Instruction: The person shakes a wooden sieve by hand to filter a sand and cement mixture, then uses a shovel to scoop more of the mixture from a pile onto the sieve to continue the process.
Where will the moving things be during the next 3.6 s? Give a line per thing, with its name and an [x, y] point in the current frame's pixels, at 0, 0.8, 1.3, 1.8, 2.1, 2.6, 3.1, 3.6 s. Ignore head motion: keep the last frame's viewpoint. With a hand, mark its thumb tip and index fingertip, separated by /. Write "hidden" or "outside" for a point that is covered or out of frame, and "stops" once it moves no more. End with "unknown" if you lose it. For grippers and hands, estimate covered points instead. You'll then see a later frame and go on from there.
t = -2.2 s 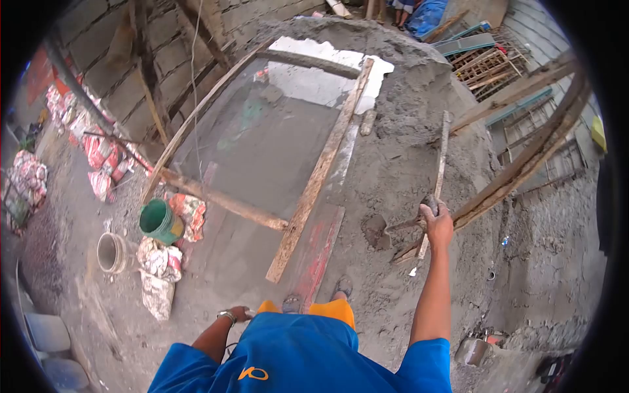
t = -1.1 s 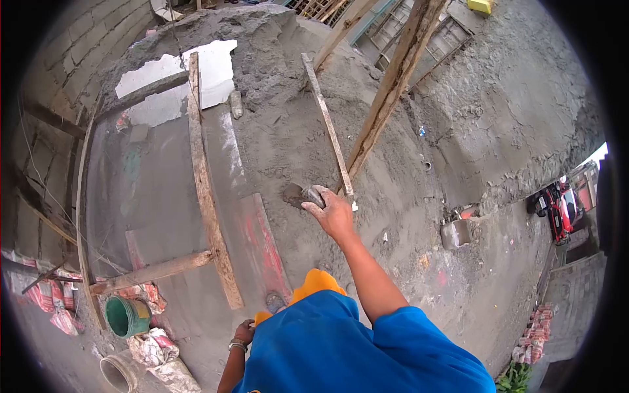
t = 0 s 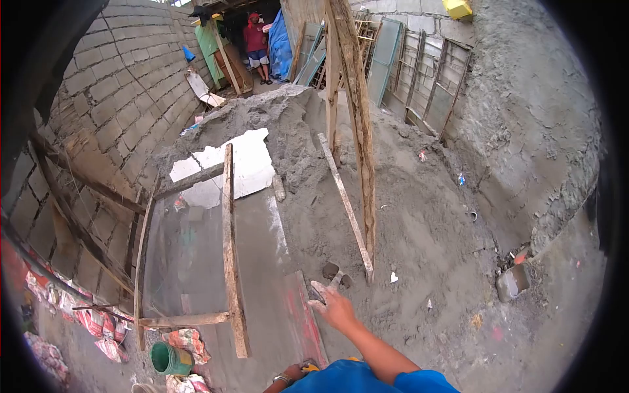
metal shovel with D-handle: [332, 285] [319, 271] [308, 272] [333, 282] [333, 279] [329, 279] [320, 278] [333, 301]
left hand: [309, 368]/[308, 363] [307, 363]/[306, 357] [302, 364]/[301, 360] [318, 351]/[315, 347] [320, 358]/[320, 356] [308, 365]/[308, 361] [312, 354]/[313, 352] [333, 297]/[342, 303]
right hand: [311, 302]/[316, 281] [309, 276]/[315, 256] [301, 279]/[312, 260] [319, 304]/[329, 286] [322, 292]/[333, 276] [320, 290]/[332, 273] [318, 297]/[328, 280] [318, 343]/[329, 333]

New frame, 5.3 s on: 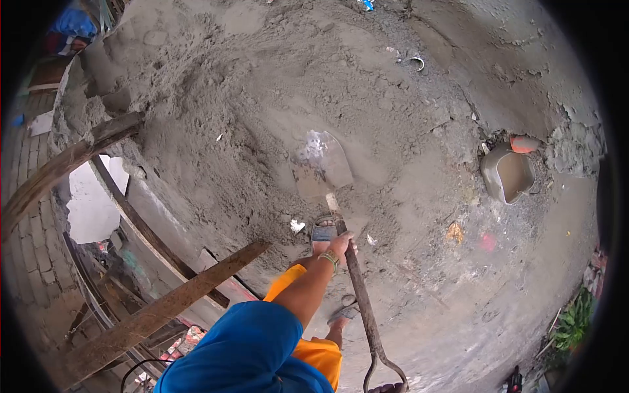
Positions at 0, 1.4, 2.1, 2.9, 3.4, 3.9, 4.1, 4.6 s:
metal shovel with D-handle: [349, 255] hidden [338, 253] hidden hidden hidden outside outside

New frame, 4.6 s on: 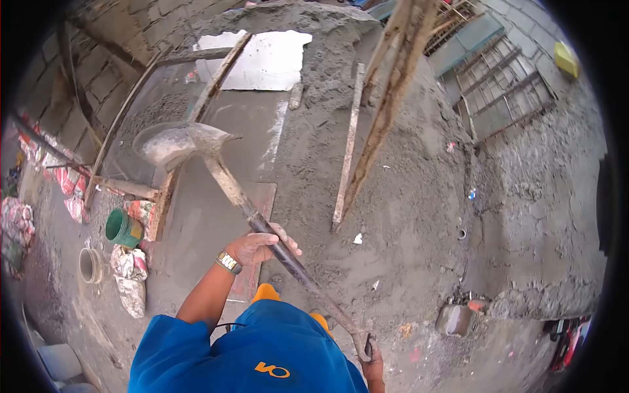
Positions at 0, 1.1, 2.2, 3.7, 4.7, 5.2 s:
metal shovel with D-handle: [270, 241] [377, 288] [387, 311] [210, 165] [338, 305] [411, 318]
left hand: [276, 237]/[287, 236] [380, 273]/[379, 274] [388, 294]/[388, 295] [222, 115]/[222, 120] [380, 353]/[396, 345] [419, 306]/[417, 306]
right hand: [357, 356]/[370, 339] [387, 377]/[380, 377] outside [272, 368]/[286, 361] [353, 392]/[358, 383] outside

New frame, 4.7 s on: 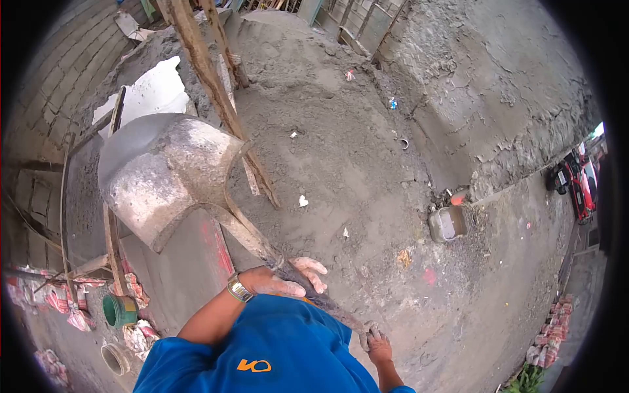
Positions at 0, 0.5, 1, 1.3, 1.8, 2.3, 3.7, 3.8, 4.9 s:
metal shovel with D-handle: [275, 265] [374, 243] [356, 204] [348, 186] [343, 179] [340, 214] [336, 189] [333, 170] hidden
left hand: [302, 290]/[320, 275] [378, 227]/[377, 229] unknown
right hand: [367, 343]/[365, 333] [369, 373]/[371, 375] unknown

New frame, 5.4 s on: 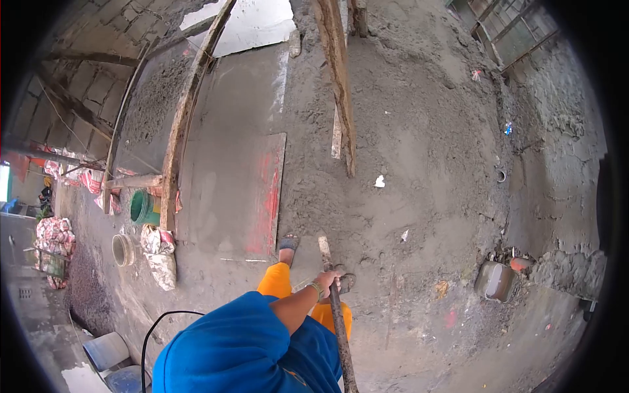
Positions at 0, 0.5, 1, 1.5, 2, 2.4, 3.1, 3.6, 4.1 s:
metal shovel with D-handle: hidden [188, 138] [154, 114] [287, 248] [300, 218] [302, 173] [267, 154] stops

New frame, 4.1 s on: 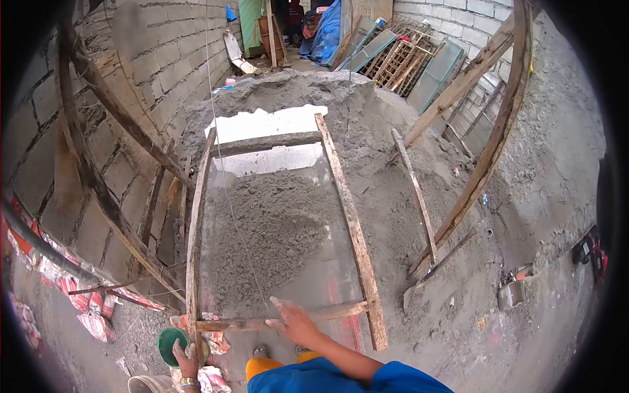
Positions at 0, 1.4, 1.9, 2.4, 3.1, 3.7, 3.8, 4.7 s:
wooden-framed mesh sieve: [275, 226] [275, 226] [291, 245] [259, 239] [236, 233] [256, 238] [262, 242] [266, 255]
long thin metal wire: [217, 147] hidden [250, 204] [203, 195] [85, 75] [76, 113] [93, 103] hidden

